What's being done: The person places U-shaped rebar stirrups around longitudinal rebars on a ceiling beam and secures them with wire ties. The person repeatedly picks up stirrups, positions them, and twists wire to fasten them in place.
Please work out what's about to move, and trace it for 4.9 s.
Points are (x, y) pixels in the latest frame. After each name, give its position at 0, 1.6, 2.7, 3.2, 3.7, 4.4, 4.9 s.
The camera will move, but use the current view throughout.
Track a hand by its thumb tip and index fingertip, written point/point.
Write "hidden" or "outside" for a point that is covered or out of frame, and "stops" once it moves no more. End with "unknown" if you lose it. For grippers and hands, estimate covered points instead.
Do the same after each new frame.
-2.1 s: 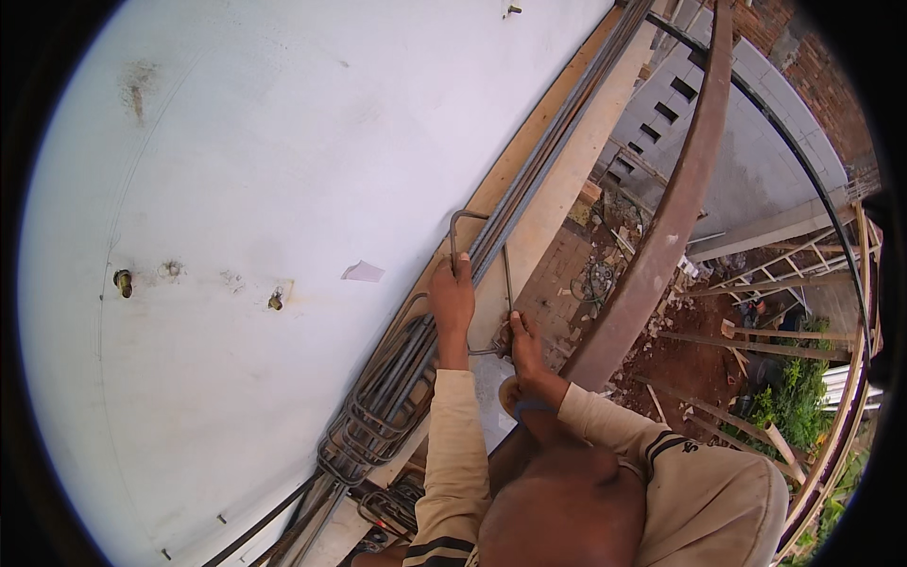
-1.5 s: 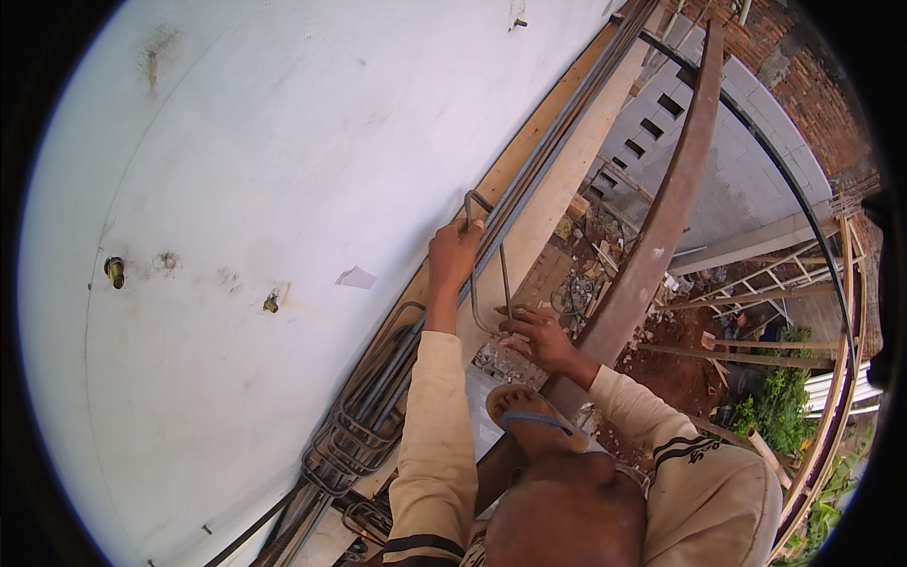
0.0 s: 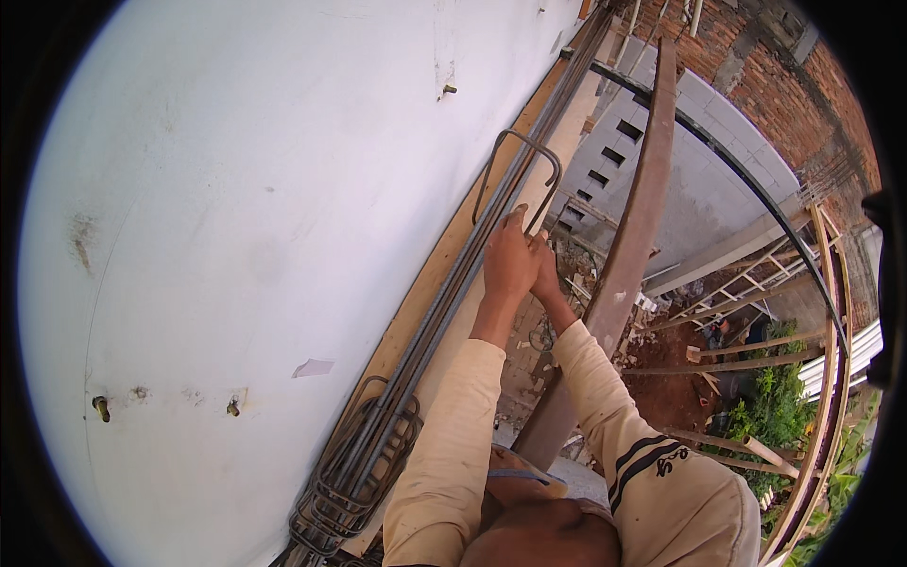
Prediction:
rectangular steel rebar stirrup: (516, 187) (553, 128) stops
rectangular steel rebar stirrup: hidden outside (456, 409) (512, 363) (521, 333) (510, 322) (511, 319)
left hand: (535, 232)/(520, 212) outside (438, 381)/(405, 360) (445, 359)/(436, 361) (466, 354)/(459, 362) (463, 344)/(464, 355) (465, 342)/(467, 354)
right hand: (511, 251)/(517, 250) (532, 206)/(529, 199) (488, 377)/(478, 376) (542, 336)/(539, 331) (528, 300)/(526, 292) (493, 302)/(513, 290) (489, 298)/(515, 288)

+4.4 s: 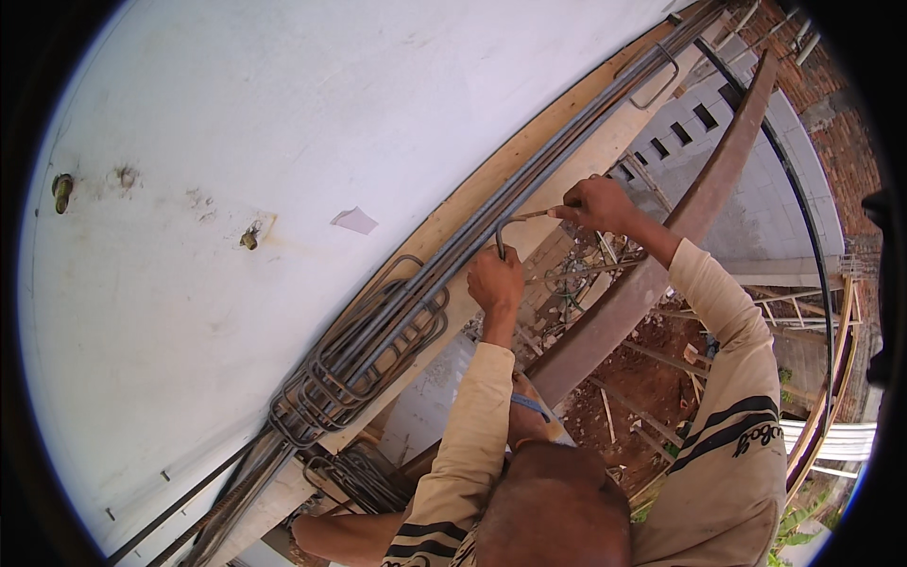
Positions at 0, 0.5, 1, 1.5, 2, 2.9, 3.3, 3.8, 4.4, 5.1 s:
rectangular steel rebar stirrup: (564, 241) (565, 239) (561, 241) (548, 240) (535, 243) (521, 242) (509, 241) (525, 230) (501, 207) (538, 178)
left hand: (509, 249)/(505, 261) (512, 248)/(509, 261) (506, 253)/(504, 267) (495, 255)/(485, 264) (515, 290)/(459, 225) (482, 259)/(450, 231) (467, 236)/(448, 223) (457, 212)/(451, 222) (451, 188)/(455, 203) (463, 234)/(444, 229)
right hand: (554, 214)/(574, 211) (550, 210)/(576, 210) (543, 213)/(570, 214) (539, 212)/(559, 206) (534, 214)/(559, 206) (557, 226)/(576, 219) (568, 248)/(568, 258) (597, 213)/(600, 221) (537, 226)/(540, 212) (562, 193)/(549, 206)

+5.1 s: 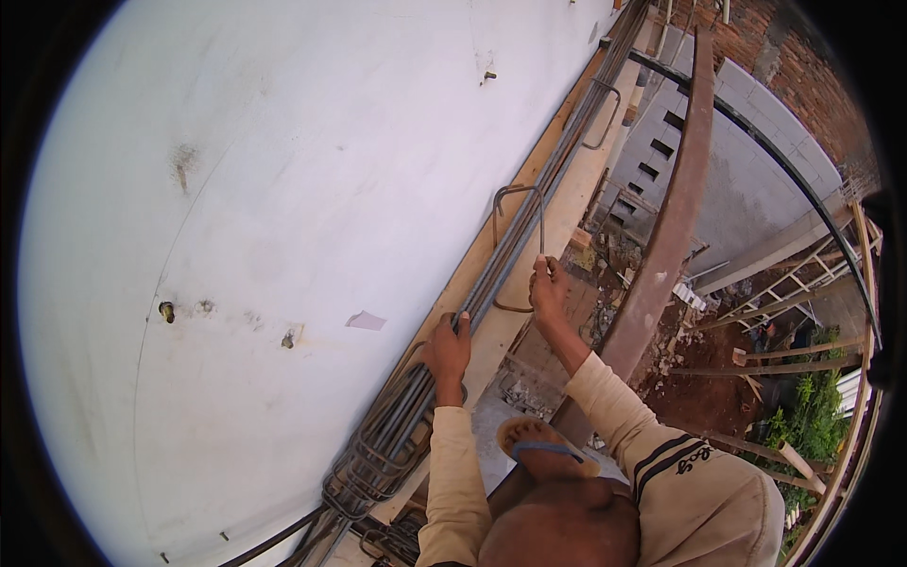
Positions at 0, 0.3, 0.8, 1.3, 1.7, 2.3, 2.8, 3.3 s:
rectangular steel rebar stirrup: (517, 248) (562, 164) (586, 129) (592, 121) (585, 113) hidden hidden hidden
left hand: (466, 314)/(451, 314) (466, 318)/(450, 317) (425, 388)/(410, 377) (405, 450)/(398, 442) outside (404, 541)/(407, 543) (410, 535)/(413, 540) (386, 545)/(392, 541)
right hand: (541, 255)/(534, 269) (579, 170)/(571, 180) (604, 129)/(598, 137) (605, 111)/(623, 116) (565, 109)/(582, 100) (492, 245)/(486, 238) (455, 549)/(434, 557) (452, 549)/(432, 550)

